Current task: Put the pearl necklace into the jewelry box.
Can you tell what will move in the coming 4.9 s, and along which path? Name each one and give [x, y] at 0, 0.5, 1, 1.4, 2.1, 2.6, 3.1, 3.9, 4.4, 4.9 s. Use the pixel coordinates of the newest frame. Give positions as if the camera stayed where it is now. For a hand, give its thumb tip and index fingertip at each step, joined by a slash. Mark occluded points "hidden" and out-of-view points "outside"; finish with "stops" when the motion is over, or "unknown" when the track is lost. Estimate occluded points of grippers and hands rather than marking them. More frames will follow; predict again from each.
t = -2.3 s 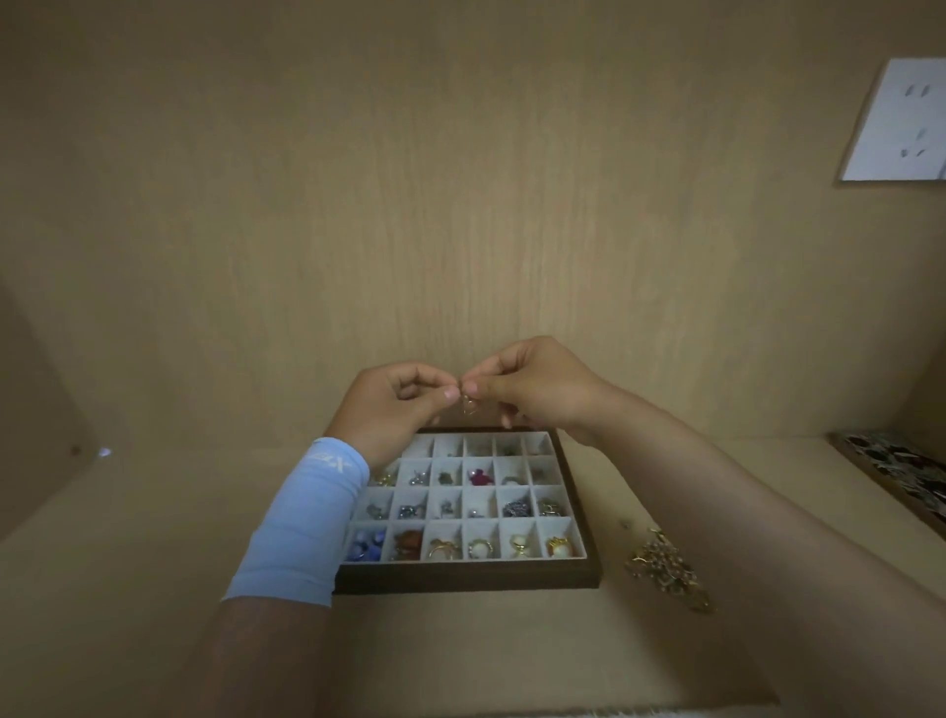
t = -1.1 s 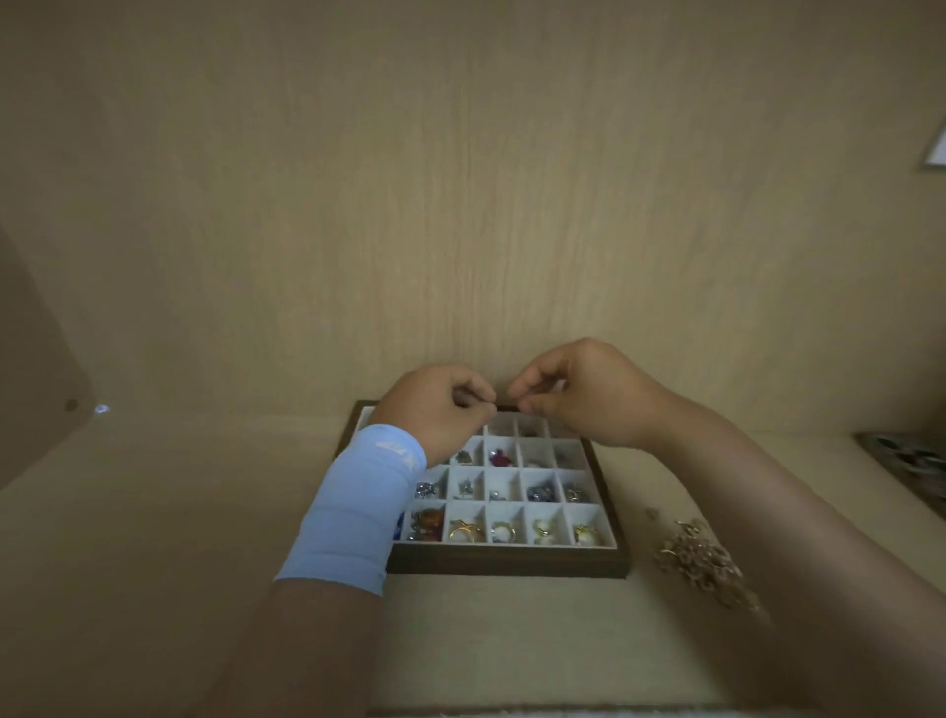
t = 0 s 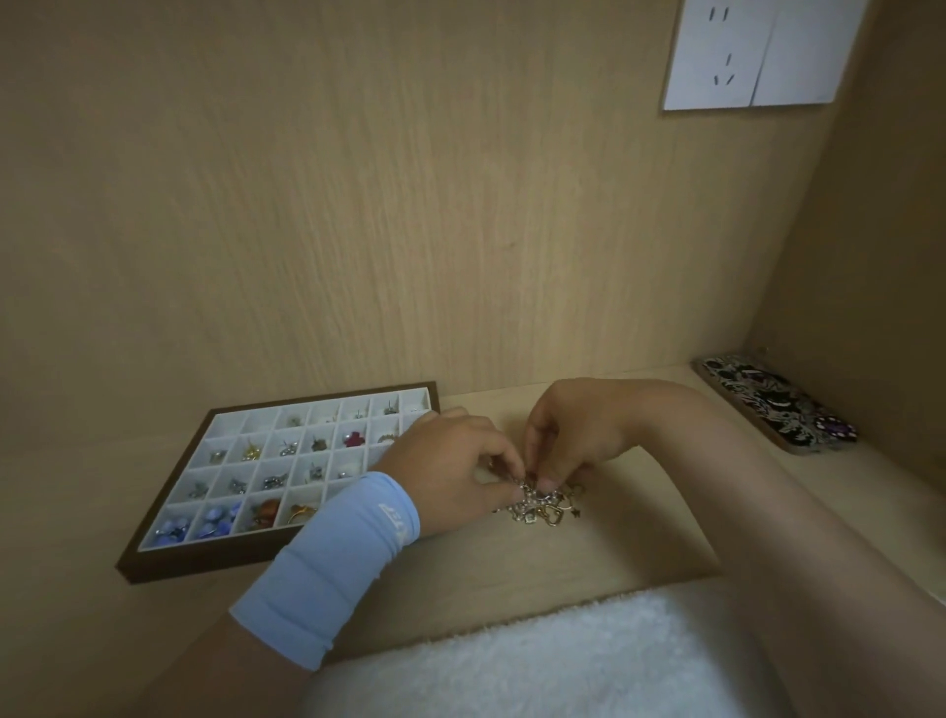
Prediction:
pearl necklace: [535, 496] [527, 468] [514, 426] [491, 405] [443, 382] [436, 365] [459, 355] [444, 336] [313, 352] [237, 333]
left hand: [527, 486]/[524, 473] [504, 468]/[507, 469] [515, 441]/[512, 436] [467, 372]/[482, 396] [428, 292]/[445, 306] [379, 282]/[389, 299] [401, 332]/[408, 345] [406, 239]/[425, 255] [198, 286]/[219, 303] [212, 315]/[230, 295]
right hand: [538, 495]/[531, 477] [543, 435]/[537, 440] [510, 378]/[508, 384] [504, 353]/[503, 362] [446, 457]/[442, 451] [477, 386]/[472, 398] [514, 331]/[511, 347] [477, 342]/[467, 369] [385, 300]/[366, 312] [198, 226]/[189, 235]

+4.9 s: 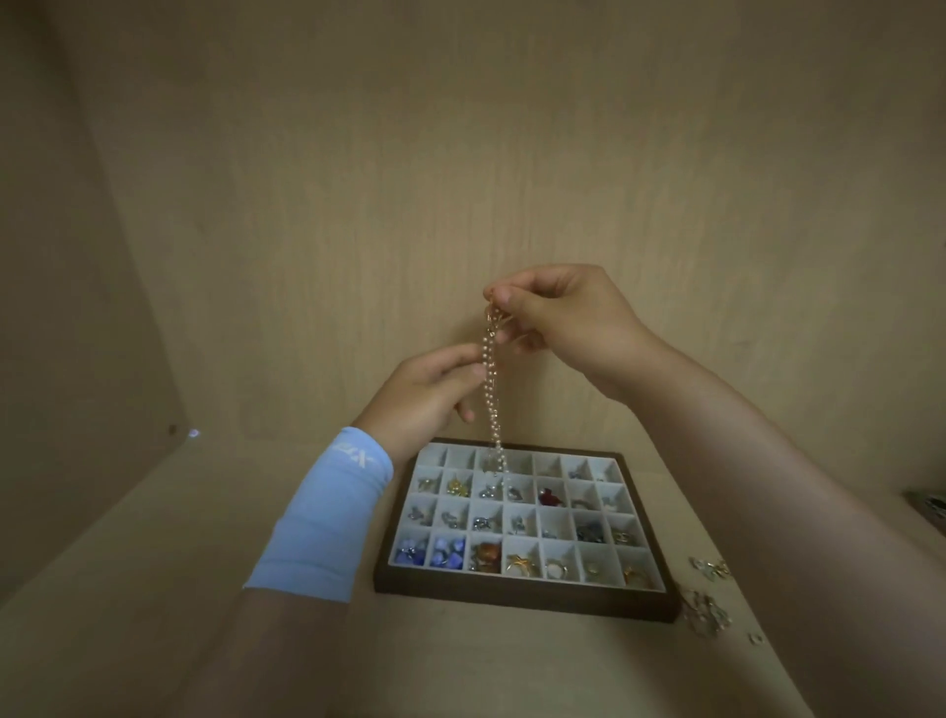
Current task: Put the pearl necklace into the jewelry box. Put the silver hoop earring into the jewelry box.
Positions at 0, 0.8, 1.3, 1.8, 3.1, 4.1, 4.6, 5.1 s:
pearl necklace: [492, 385] [454, 396] [451, 447] [457, 456] hidden [492, 466] [492, 466] hidden
small silver earring: hidden hidden hidden hidden hidden [716, 565] [707, 511] [617, 432]
left hand: [481, 367]/[499, 353] [466, 422]/[466, 413] [443, 450]/[445, 445] [448, 458]/[451, 465] [476, 443]/[478, 447] [712, 561]/[704, 553] [708, 517]/[708, 510] [614, 428]/[612, 431]
right hand: [499, 294]/[488, 300] [470, 328]/[465, 325] [458, 424]/[447, 423] [462, 448]/[455, 454] [511, 432]/[504, 439] [730, 568]/[721, 558] [721, 518]/[704, 501] [616, 437]/[616, 428]

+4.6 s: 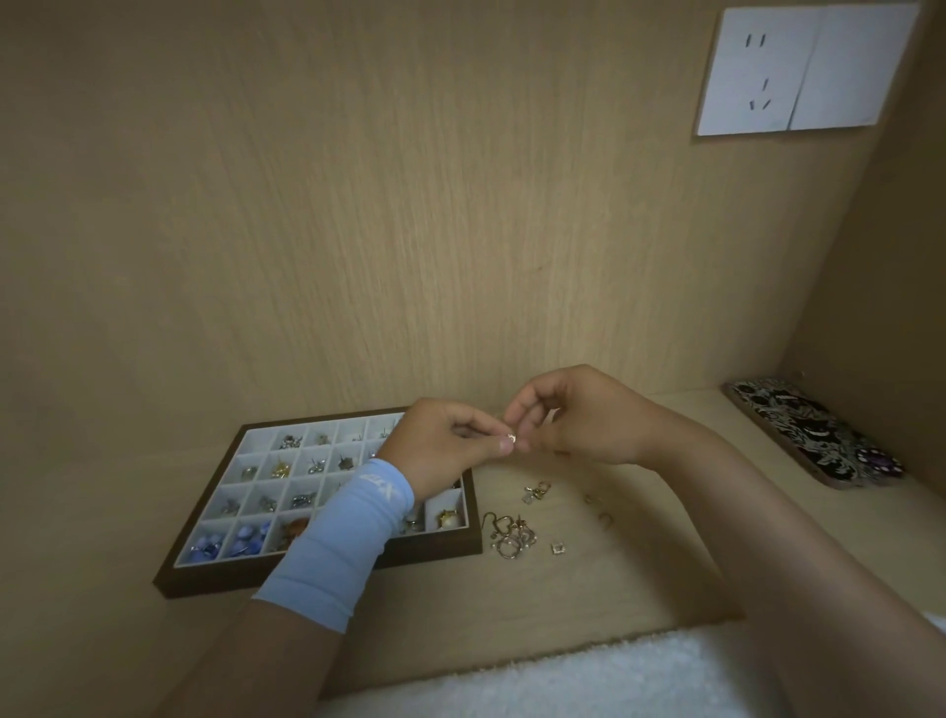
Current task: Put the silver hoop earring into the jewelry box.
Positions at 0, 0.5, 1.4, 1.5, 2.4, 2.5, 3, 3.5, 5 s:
brown compartment jewelry box: [322, 494] [322, 494] [332, 489] [331, 487] [311, 567] stops
small silver earring: [513, 440] [415, 380] [428, 424] [428, 423] [382, 452] [365, 470] [362, 482] hidden hidden
hoop earring with dangling chain: [510, 529] [510, 529] [510, 529] [510, 529] [510, 529] [510, 529] [510, 529] [510, 529] [474, 428]
left hand: [512, 446]/[515, 439] [412, 377]/[413, 381] [353, 448]/[376, 412] [355, 449]/[377, 406] [331, 467]/[353, 446] [334, 466]/[354, 447] [334, 461]/[358, 443] [402, 455]/[419, 445] [483, 440]/[482, 426]
right hand: [527, 444]/[509, 431] [414, 386]/[413, 377] [429, 417]/[426, 427] [430, 418]/[427, 427] [388, 443]/[384, 449] [366, 462]/[364, 464] [358, 472]/[362, 477] [460, 440]/[454, 443] [477, 418]/[484, 433]

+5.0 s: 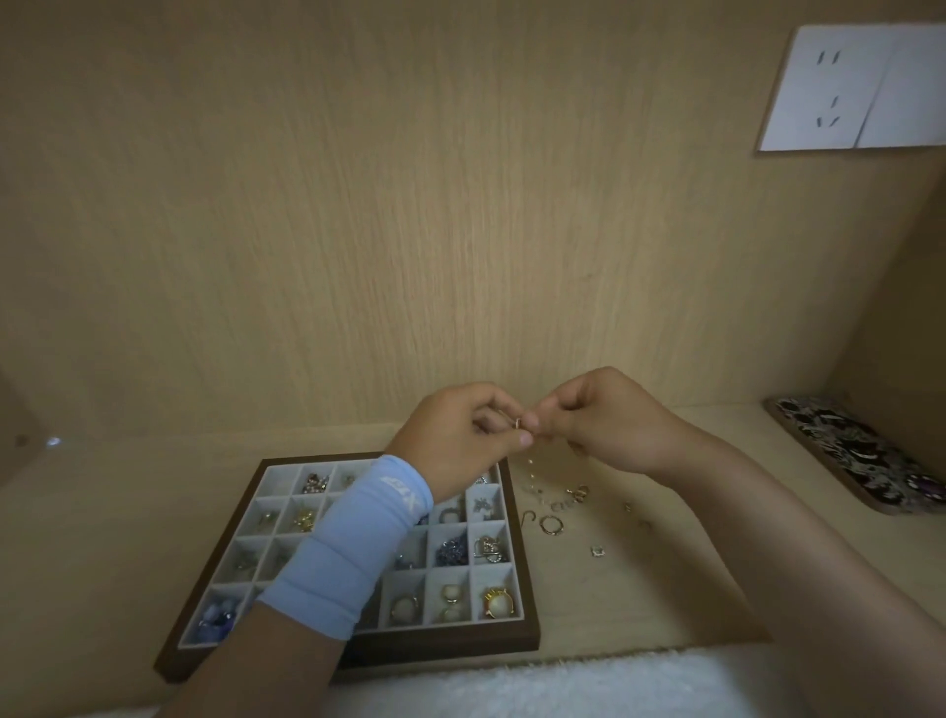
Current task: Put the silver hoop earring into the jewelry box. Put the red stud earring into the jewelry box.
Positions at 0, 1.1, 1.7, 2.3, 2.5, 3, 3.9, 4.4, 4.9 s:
hoop earring with dangling chain: [522, 428] [410, 360] [362, 414] [390, 397] [404, 403] [492, 480] [491, 549] stops
left hand: [530, 440]/[529, 426] [403, 358]/[403, 360] [353, 408]/[355, 406] [385, 406]/[388, 393] [416, 446]/[416, 419] [492, 515]/[498, 506] [506, 498]/[513, 486] [580, 488]/[577, 479] [571, 461]/[569, 476]
right hand: [524, 418]/[530, 434] [458, 403]/[445, 400] [375, 421]/[365, 421] [397, 400]/[392, 403] [411, 402]/[407, 410] [494, 476]/[494, 479] [567, 437]/[559, 438] [592, 489]/[574, 478] [586, 479]/[591, 474]

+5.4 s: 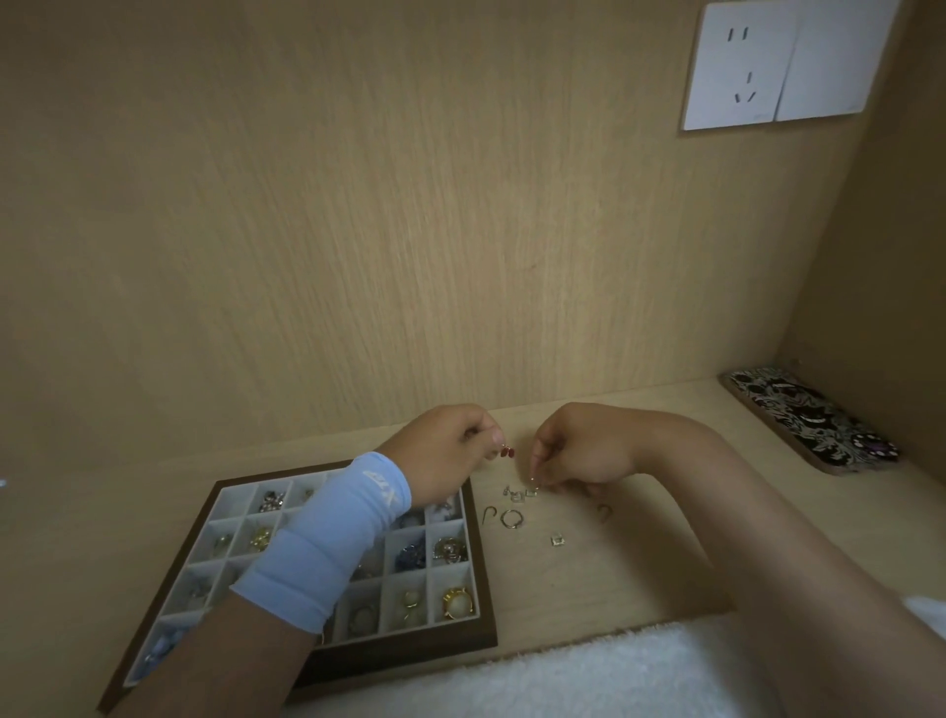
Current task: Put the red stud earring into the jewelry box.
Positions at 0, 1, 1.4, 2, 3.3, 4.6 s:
red stud earring: [507, 452] [345, 394] [328, 392] [332, 395] [360, 418] [357, 419]
gold square stud earring: hidden hidden hidden hidden [346, 491] [340, 472]
left hand: [499, 430]/[503, 448] [341, 393]/[344, 395] [324, 390]/[327, 387] [327, 397]/[318, 387] [358, 479]/[355, 476] [337, 463]/[342, 468]
right hand: [541, 476]/[536, 485] [349, 397]/[352, 394] [333, 398]/[334, 386] [328, 401]/[326, 403] [360, 420]/[362, 416] [357, 413]/[355, 415]

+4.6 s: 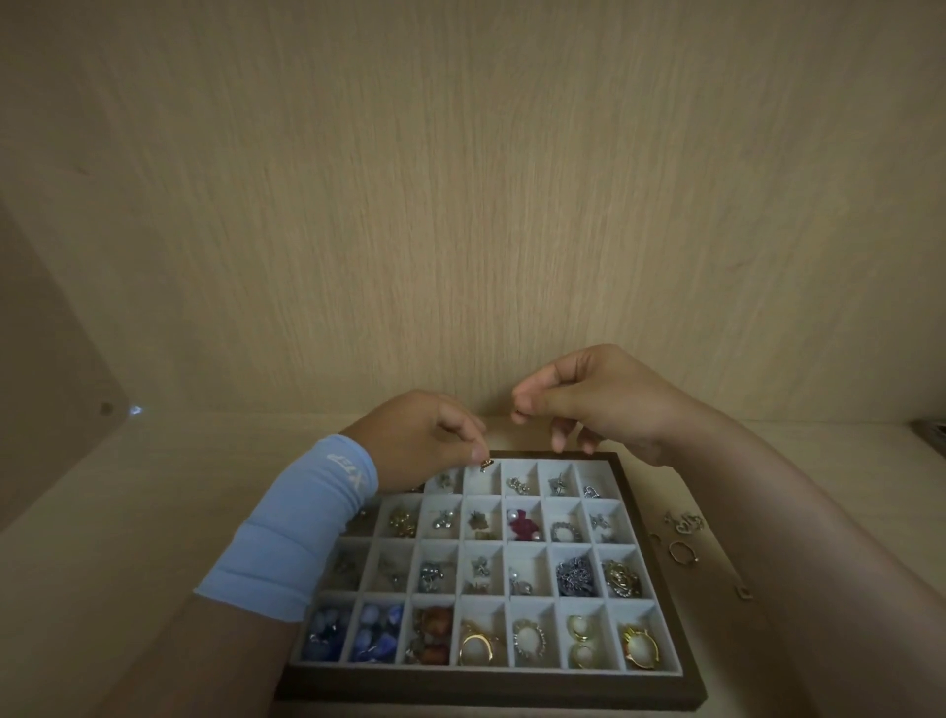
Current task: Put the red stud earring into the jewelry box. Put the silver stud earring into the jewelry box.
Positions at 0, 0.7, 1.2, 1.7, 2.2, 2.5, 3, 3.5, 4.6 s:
red stud earring: [517, 410] [484, 460] hidden hidden hidden hidden hidden hidden hidden
gold square stud earring: [486, 463] [461, 453] hidden hidden hidden hidden hidden hidden hidden
silver stud earring: hidden hidden hidden [676, 526] [691, 528] [695, 534] [673, 475] [646, 485] [363, 444]
silver stud earring: hidden hidden hidden [695, 526] [705, 525] [721, 517] [730, 507] [683, 530] [370, 443]
left hand: [484, 453]/[490, 459] [460, 451]/[472, 445] [464, 457]/[472, 445] [663, 473]/[672, 473] [692, 509]/[693, 502] [709, 522]/[695, 511] [669, 465]/[680, 466] [639, 482]/[650, 483] [362, 446]/[367, 441]
right hand: [519, 404]/[515, 405] [486, 455]/[482, 461] [491, 452]/[476, 452] [715, 490]/[697, 490] [705, 527]/[693, 517] [713, 509]/[719, 511] [706, 475]/[713, 496] [676, 525]/[678, 527] [365, 438]/[372, 441]

